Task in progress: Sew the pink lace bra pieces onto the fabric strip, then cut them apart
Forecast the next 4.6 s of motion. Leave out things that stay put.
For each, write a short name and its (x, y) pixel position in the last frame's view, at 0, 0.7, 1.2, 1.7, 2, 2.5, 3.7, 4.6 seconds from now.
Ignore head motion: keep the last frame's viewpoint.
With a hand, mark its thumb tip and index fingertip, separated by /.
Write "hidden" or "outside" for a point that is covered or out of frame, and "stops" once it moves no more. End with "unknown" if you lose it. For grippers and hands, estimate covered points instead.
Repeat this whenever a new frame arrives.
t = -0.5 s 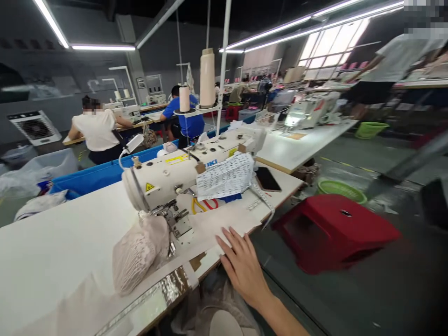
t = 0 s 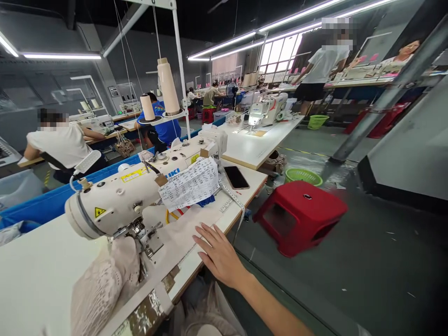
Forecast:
pink lace bra piece: (109, 282) (97, 290) (86, 299) outside outside outside outside outside
pink lace bra piece: hidden hidden hidden hidden hidden hidden (206, 323) outside
right hand: (199, 252)/(192, 239) (181, 268)/(172, 247) (143, 279)/(135, 269) (112, 283)/(110, 285) (67, 289)/(76, 276) (87, 317)/(75, 308) unknown

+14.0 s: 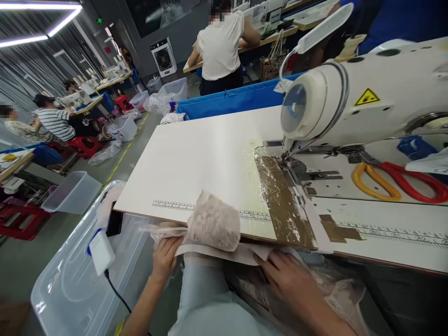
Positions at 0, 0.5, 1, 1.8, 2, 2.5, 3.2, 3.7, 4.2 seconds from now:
pink lace bra piece: (214, 230) (197, 271) (198, 249) (199, 250) (202, 250) (205, 251) (205, 251) (205, 251) hidden
pink lace bra piece: hidden (309, 292) (309, 292) (309, 292) (309, 292) (301, 301) (304, 309) outside (215, 261)
left hand: (173, 249)/(183, 239) (179, 258)/(181, 242) (171, 267)/(176, 248) (180, 259)/(181, 242) (178, 265)/(176, 247) (288, 320)/(287, 300) (279, 279)/(280, 277) outside (192, 262)/(189, 241)
right hand: (267, 261)/(257, 259) (217, 265)/(205, 251) (207, 254)/(206, 248) (217, 274)/(218, 269) (221, 275)/(223, 272) outside/(333, 325) outside outside outside

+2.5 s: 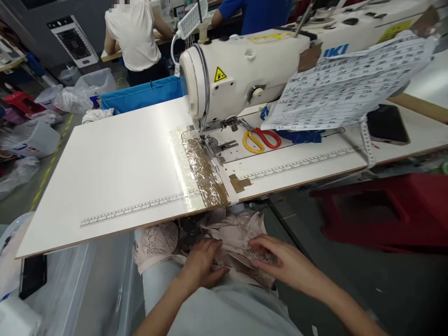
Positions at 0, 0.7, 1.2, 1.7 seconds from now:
pink lace bra piece: (235, 243) (238, 247) (250, 285) (162, 250)
left hand: (226, 263)/(224, 248) (215, 236)/(217, 234) (273, 283)/(248, 292) (121, 269)/(124, 246)
right hand: (251, 256)/(249, 248) (266, 280)/(261, 282) (259, 243)/(264, 253) outside/(194, 334)

